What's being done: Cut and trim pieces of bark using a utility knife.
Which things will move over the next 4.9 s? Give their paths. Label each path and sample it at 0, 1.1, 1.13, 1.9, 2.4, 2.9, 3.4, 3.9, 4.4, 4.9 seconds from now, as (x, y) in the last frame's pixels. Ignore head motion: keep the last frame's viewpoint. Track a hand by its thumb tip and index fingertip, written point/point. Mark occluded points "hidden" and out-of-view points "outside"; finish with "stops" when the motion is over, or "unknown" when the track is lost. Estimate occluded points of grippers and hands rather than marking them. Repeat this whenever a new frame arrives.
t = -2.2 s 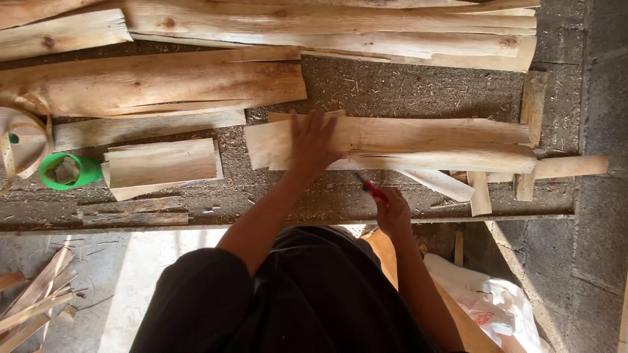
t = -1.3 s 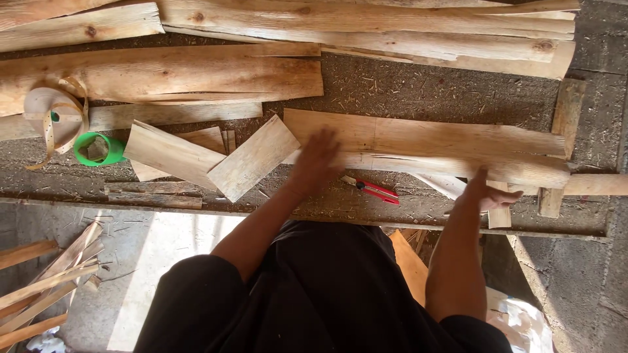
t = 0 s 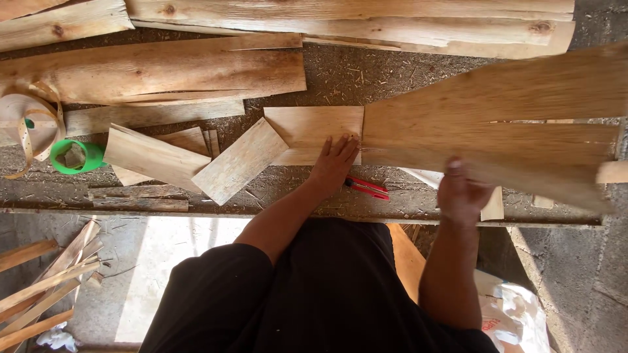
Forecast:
red utility knife: (366, 187) (366, 187) (366, 187) (366, 187) (366, 187) (366, 187) (357, 188) (388, 184) (388, 161) (384, 159)
long split bark sheet: (461, 135) (469, 140) (470, 142) (475, 146) (470, 134) (440, 150) (439, 145) (440, 149) (464, 148) (464, 148)
left hand: (342, 169)/(359, 143) (309, 108)/(295, 104) (307, 106)/(298, 104) (280, 126)/(281, 126) (286, 120)/(286, 124) (274, 128)/(276, 127) (282, 135)/(278, 133) (358, 150)/(361, 146) (369, 142)/(371, 143) (370, 141)/(371, 139)
right hand: (459, 163)/(479, 153) (541, 160)/(544, 150) (541, 161)/(544, 150) (512, 164)/(508, 153) (533, 163)/(528, 150) (495, 147)/(484, 151) (360, 199)/(366, 183) (390, 194)/(398, 192) (391, 184)/(391, 156) (388, 184)/(389, 154)

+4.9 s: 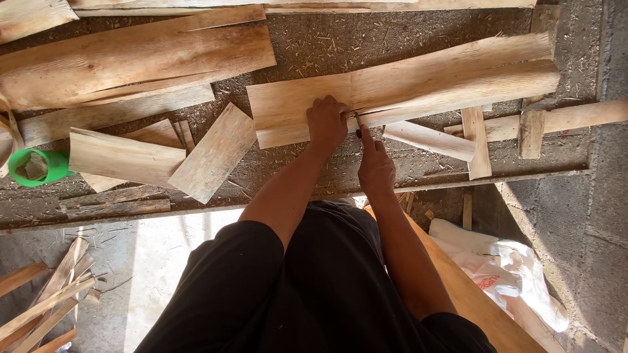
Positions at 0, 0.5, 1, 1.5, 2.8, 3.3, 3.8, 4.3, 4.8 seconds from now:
red utility knife: (360, 129) (357, 126) (356, 125) (357, 127) (395, 119) (387, 128) (392, 139) stops
mottled rectangular bark piece: (213, 153) (213, 153) (213, 153) (213, 153) (213, 153) (213, 153) (216, 156) (249, 137) (307, 118)
dark-streaked rectangular bark piece: hidden hidden hidden hidden (311, 131) (314, 115) (313, 115) (313, 116) (332, 109)
left hand: (346, 115)/(346, 112) (347, 115)/(347, 113) (346, 113)/(347, 111) (343, 113)/(345, 112) (286, 116)/(285, 111) (270, 121)/(271, 114) (233, 161)/(204, 137) (234, 139)/(231, 132) (292, 116)/(289, 114)
right hand: (369, 157)/(366, 125) (362, 157)/(361, 123) (361, 158)/(358, 125) (367, 154)/(358, 127) (395, 132)/(401, 113) (385, 146)/(398, 121) (319, 167)/(321, 129) (321, 171)/(318, 138) (331, 170)/(320, 152)

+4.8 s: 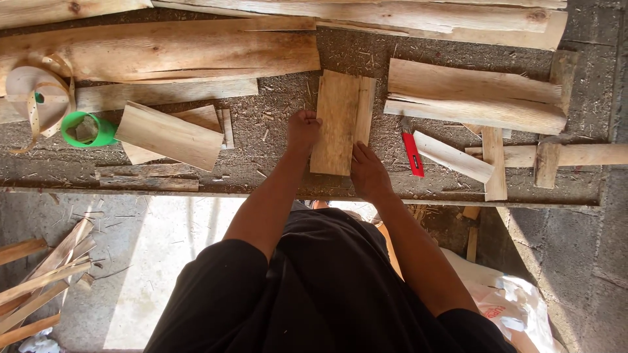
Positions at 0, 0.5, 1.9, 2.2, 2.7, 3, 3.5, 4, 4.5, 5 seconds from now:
right hand: (353, 171)/(345, 153) (337, 169)/(349, 130) (335, 174)/(348, 125) (335, 174)/(351, 123) (335, 173)/(348, 123) (335, 177)/(347, 125) (335, 173)/(349, 123) stops

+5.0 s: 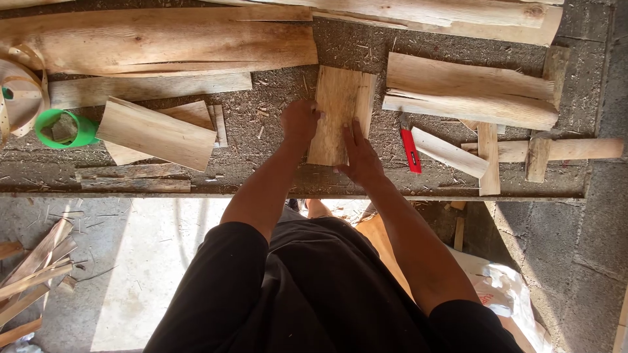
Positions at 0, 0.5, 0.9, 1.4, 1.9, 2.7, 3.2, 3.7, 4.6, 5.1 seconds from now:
red utility knife: (409, 148) (409, 148) (409, 148) (409, 148) (409, 148) (409, 148) (409, 148) (409, 148) (409, 138) (369, 114)
left hand: (324, 113)/(317, 111) (324, 114)/(315, 109) (323, 116)/(312, 113) (322, 116)/(313, 105) (316, 114)/(311, 103) (314, 117)/(307, 101) (312, 117)/(305, 102) (331, 118)/(336, 107) (337, 158)/(346, 106) (334, 157)/(346, 104)
right hand: (335, 172)/(346, 124) (334, 174)/(344, 126) (334, 174)/(343, 127) (329, 171)/(343, 128) (330, 172)/(344, 128) (332, 174)/(345, 128) (332, 174)/(345, 129) (333, 175)/(346, 129) (403, 149)/(418, 141) (361, 127)/(368, 109)

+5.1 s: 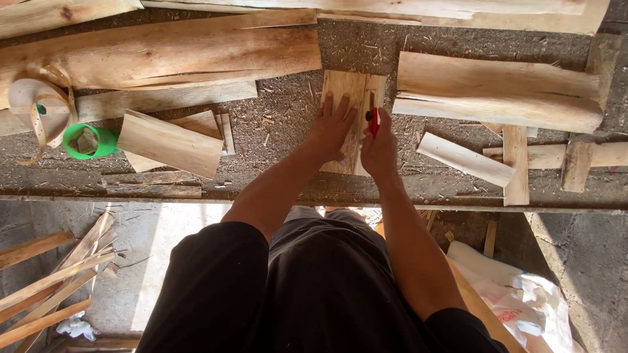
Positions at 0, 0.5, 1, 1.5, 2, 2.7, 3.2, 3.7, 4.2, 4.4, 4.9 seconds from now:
red utility knife: (374, 120) (360, 103) (362, 99) (362, 95) (360, 95) (358, 111) (354, 129) (350, 155) (348, 182) (347, 189) (388, 140)
right hand: (368, 131)/(376, 112) (358, 113)/(369, 93) (360, 110)/(373, 91) (358, 107)/(370, 88) (362, 107)/(369, 89) (361, 126)/(367, 105) (356, 144)/(362, 122) (352, 167)/(358, 147) (347, 197)/(352, 177) (347, 207)/(350, 186) (354, 146)/(377, 132)

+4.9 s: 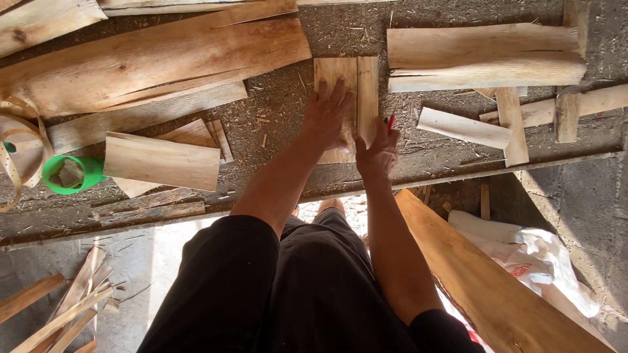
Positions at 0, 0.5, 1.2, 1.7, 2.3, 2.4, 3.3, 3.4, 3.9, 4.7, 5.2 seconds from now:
red utility knife: (391, 124) (389, 133) (375, 101) (360, 86) (356, 82) (356, 80) (423, 150) stops
mottled rectangular bark piece: (336, 110) (334, 111) (335, 112) (336, 113) (336, 114) (335, 113) (343, 114) (344, 116) (365, 111) (369, 109) (359, 111)
dark-streaked rectangular bark piece: hidden hidden hidden hidden hidden hidden hidden hidden (319, 136) (233, 154) (159, 194)
narrow tan bark strip: (368, 102) (366, 115) (472, 124) stops
left hand: (344, 152)/(349, 91) (343, 152)/(355, 92) (340, 151)/(345, 87) (341, 156)/(347, 89) (341, 155)/(348, 88) (341, 155)/(349, 88) (340, 146)/(326, 123) (332, 149)/(319, 131) (321, 147)/(315, 137) (264, 160)/(263, 157) (204, 180)/(205, 181)
right hand: (357, 135)/(378, 117) (375, 146)/(381, 131) (378, 114)/(377, 92) (359, 96)/(364, 79) (358, 88)/(360, 77) (362, 92)/(361, 77) (387, 143)/(390, 137) (365, 146)/(368, 140) (369, 142)/(372, 139) (384, 135)/(387, 134) (376, 135)/(379, 133)

